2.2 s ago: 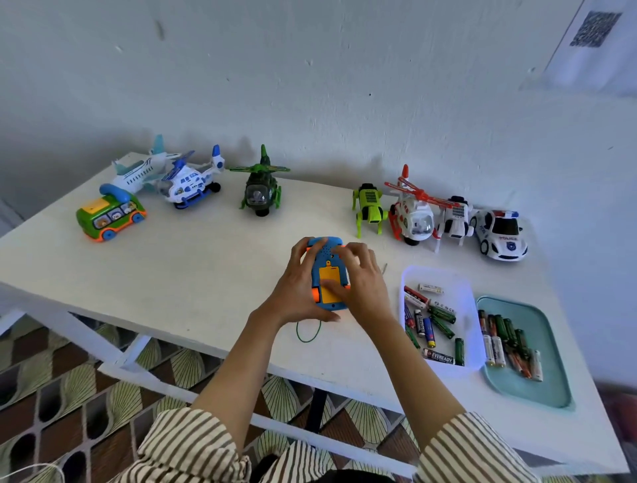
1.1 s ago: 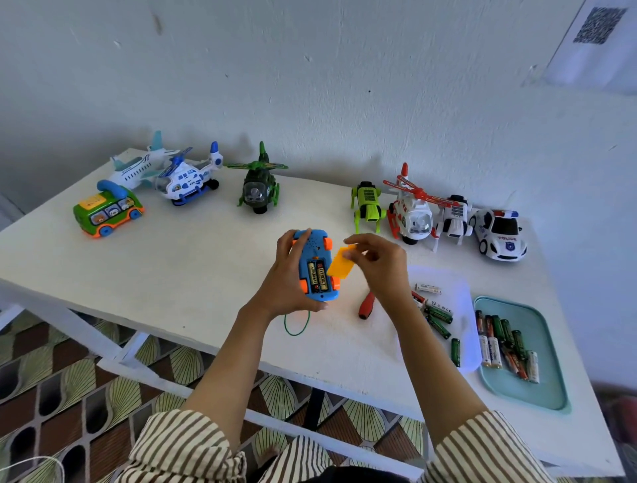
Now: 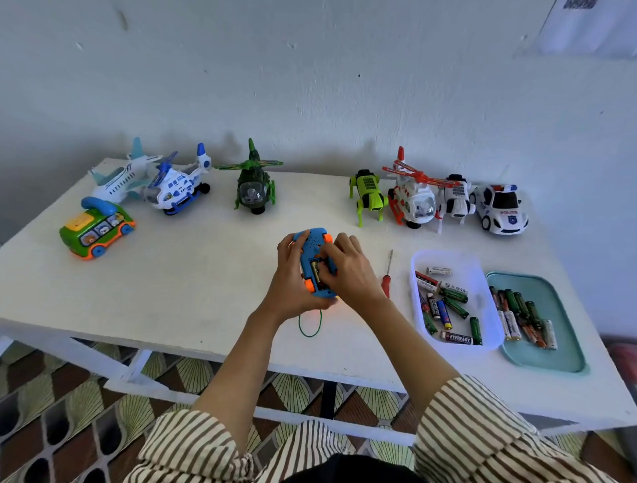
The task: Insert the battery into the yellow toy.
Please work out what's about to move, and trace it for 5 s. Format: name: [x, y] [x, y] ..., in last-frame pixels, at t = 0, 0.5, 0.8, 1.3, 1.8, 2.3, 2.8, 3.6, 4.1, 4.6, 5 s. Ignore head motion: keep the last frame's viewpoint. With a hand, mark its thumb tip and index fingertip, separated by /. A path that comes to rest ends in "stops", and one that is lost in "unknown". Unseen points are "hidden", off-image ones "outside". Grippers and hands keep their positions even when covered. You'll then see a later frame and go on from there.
yellow toy phone car with blue underside: [317, 262] [324, 266] [334, 265] [360, 268] [360, 269] [357, 266] [355, 259] [369, 265] [369, 266] [357, 264] [354, 267]
black and gold battery: [335, 267] [341, 260] [344, 256] [534, 297] hidden hidden hidden hidden hidden hidden hidden
black and gold battery: [317, 274] [323, 278] [332, 276] [355, 278] [356, 281] [353, 278] [355, 267] [512, 273] hidden hidden hidden
left hand: [335, 301]/[308, 234] [337, 304]/[320, 233] [349, 305]/[330, 233] [367, 308]/[353, 233] [364, 310]/[356, 236] [357, 310]/[360, 240] [358, 297]/[353, 234] [373, 305]/[368, 233] [372, 306]/[366, 234] [362, 304]/[355, 230] [359, 307]/[351, 234]
right hand: [321, 268]/[326, 256] [326, 266]/[333, 258] [342, 256]/[345, 249] [516, 283]/[520, 282] [521, 287]/[515, 279] [358, 288]/[359, 280] [360, 281]/[352, 278] [513, 272]/[513, 276] [538, 328]/[535, 318] [458, 335]/[449, 327] [460, 327]/[451, 324]

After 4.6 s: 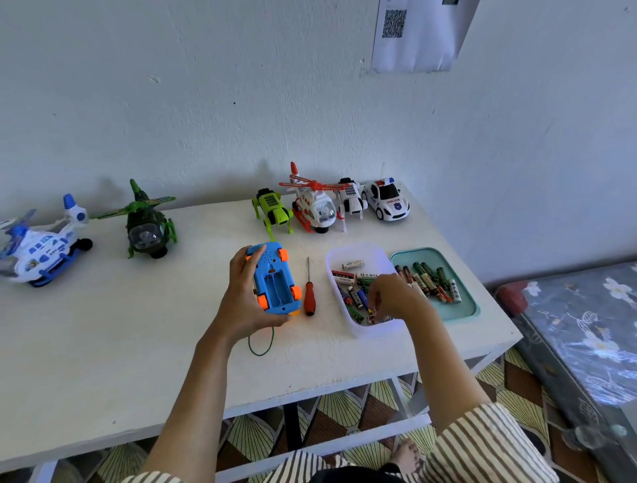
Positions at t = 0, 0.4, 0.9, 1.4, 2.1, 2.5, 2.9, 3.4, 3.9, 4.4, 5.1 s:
yellow toy phone car with blue underside: [275, 279] [273, 282] [273, 283] [269, 284] [268, 284] [274, 284] [273, 284] [273, 285] [270, 284] [268, 286] [263, 288]
black and silver Eveready battery: [379, 319] [376, 320] [353, 280] [276, 278] [278, 287] [279, 292] [279, 292] [280, 294] [280, 297] [276, 293] [270, 296]
black and silver Eveready battery: [355, 298] [355, 298] [355, 298] [355, 298] [355, 298] [355, 291] [354, 285] [354, 277] [269, 287] [266, 297] [260, 300]
left hand: [290, 317]/[265, 247] [288, 320]/[262, 251] [288, 322]/[265, 253] [285, 325]/[266, 258] [288, 321]/[265, 257] [288, 321]/[267, 256] [289, 321]/[264, 255] [289, 325]/[265, 257] [284, 323]/[260, 259] [286, 324]/[260, 260] [282, 326]/[252, 260]
right hand: [381, 316]/[373, 312] [381, 308]/[373, 308] [350, 283]/[349, 279] [272, 283]/[278, 275] [280, 290]/[279, 279] [299, 269]/[295, 262] [350, 299]/[349, 287] [351, 282]/[349, 276] [277, 289]/[274, 290] [262, 311]/[284, 252] [264, 305]/[265, 281]

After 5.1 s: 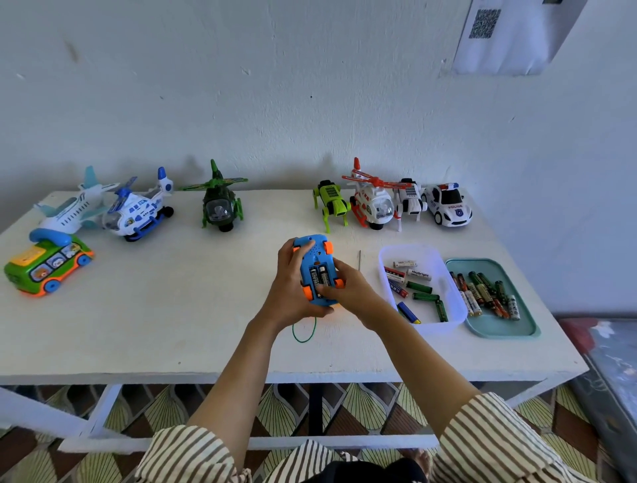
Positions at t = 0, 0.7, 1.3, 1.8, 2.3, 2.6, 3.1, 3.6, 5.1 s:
yellow toy phone car with blue underside: [317, 270] [276, 279] [279, 282] [278, 283] [278, 283] [278, 282] [279, 283] [284, 284] [294, 202]
yellow battery cover: hidden [336, 290] [286, 283] [285, 295] [284, 295] [281, 296] [284, 295] [290, 298] hidden
black and silver Eveready battery: [324, 278] [283, 288] hidden hidden hidden hidden hidden hidden hidden
black and silver Eveready battery: [316, 280] [272, 292] [276, 298] hidden hidden hidden hidden hidden hidden
left hand: [331, 308]/[311, 243] [297, 318]/[266, 253] [301, 314]/[273, 257] [300, 316]/[271, 257] [300, 315]/[271, 256] [299, 316]/[270, 257] [295, 303]/[271, 255] [280, 289]/[265, 251] [219, 285]/[227, 281]
right hand: [317, 286]/[319, 264] [335, 307]/[330, 279] [277, 275]/[273, 265] [276, 288]/[274, 275] [275, 289]/[272, 276] [273, 287]/[267, 274] [276, 279]/[276, 247] [280, 281]/[285, 250] [291, 223]/[309, 208]

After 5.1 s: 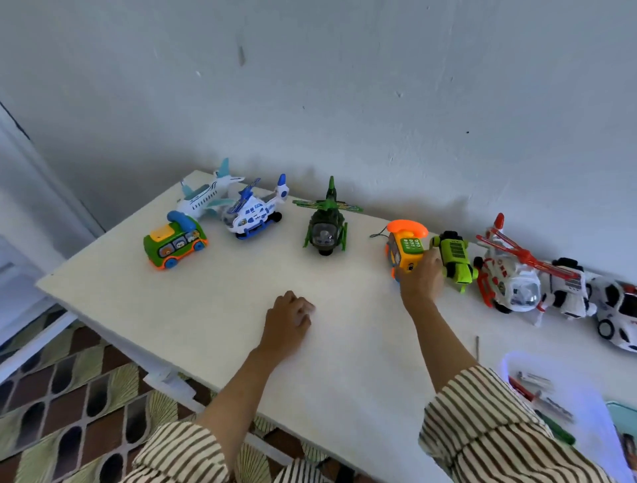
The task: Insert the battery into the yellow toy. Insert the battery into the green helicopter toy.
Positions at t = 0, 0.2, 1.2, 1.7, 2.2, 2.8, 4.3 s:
green toy helicopter: [326, 224] [326, 224] [332, 255] [410, 338] [399, 350] stops
red-handled screwdriver: [478, 350] [478, 350] [478, 350] [478, 350] [478, 350] [474, 356] [452, 320]
left hand: [304, 317]/[312, 313] [299, 287]/[307, 283] [309, 257]/[327, 259] [361, 344]/[370, 338] [419, 361]/[401, 291] [417, 349]/[399, 290] [418, 348]/[394, 291]
right hand: [397, 272]/[423, 260] [376, 276]/[399, 251] [365, 274]/[367, 264] [404, 324]/[424, 290] [396, 329]/[418, 299] [464, 389]/[464, 371] [467, 314]/[449, 319]

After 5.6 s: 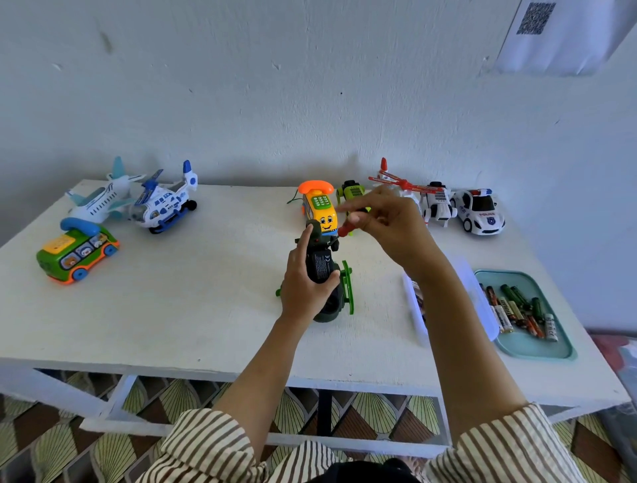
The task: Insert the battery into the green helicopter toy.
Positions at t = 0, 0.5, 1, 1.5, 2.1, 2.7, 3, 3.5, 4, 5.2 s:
red-handled screwdriver: [346, 228] [351, 228] [355, 229] [348, 226] [348, 220] [354, 224] [357, 227] [367, 229] [331, 248] [336, 254]
left hand: [336, 270]/[307, 228] [337, 270]/[308, 227] [337, 270]/[308, 227] [337, 270]/[308, 227] [339, 269]/[312, 225] [338, 269]/[309, 227] [338, 269]/[310, 226] [342, 271]/[317, 232] [342, 290]/[316, 238] [340, 287]/[318, 240]
right hand: [346, 214]/[339, 210] [350, 213]/[344, 221] [348, 215]/[340, 220] [347, 213]/[338, 206] [362, 205]/[348, 202] [353, 211]/[342, 216] [355, 218]/[351, 204] [356, 207]/[358, 216] [314, 253]/[338, 247] [314, 260]/[339, 251]

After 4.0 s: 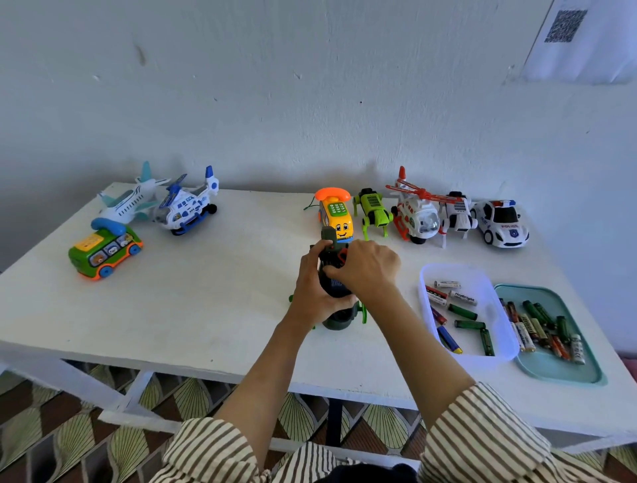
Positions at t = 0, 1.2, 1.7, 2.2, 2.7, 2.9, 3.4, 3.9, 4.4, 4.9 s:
red-handled screwdriver: [343, 256] [347, 261] [374, 232] [363, 240] [363, 241] [363, 240] [364, 240] [365, 230] [356, 237] [358, 236]
left hand: [355, 298]/[331, 245] [353, 295]/[333, 247] [356, 290]/[332, 242] [357, 288]/[330, 241] [356, 288]/[330, 241] [357, 289]/[330, 241] [358, 289]/[330, 241] [355, 283]/[328, 240] stops
right hand: [328, 259]/[352, 255] [328, 267]/[353, 259] [370, 204]/[379, 226] [363, 214]/[369, 231] [364, 214]/[369, 231] [361, 216]/[369, 231] [365, 214]/[371, 230] [351, 232]/[360, 221] [362, 225]/[356, 221] [370, 230]/[356, 221]

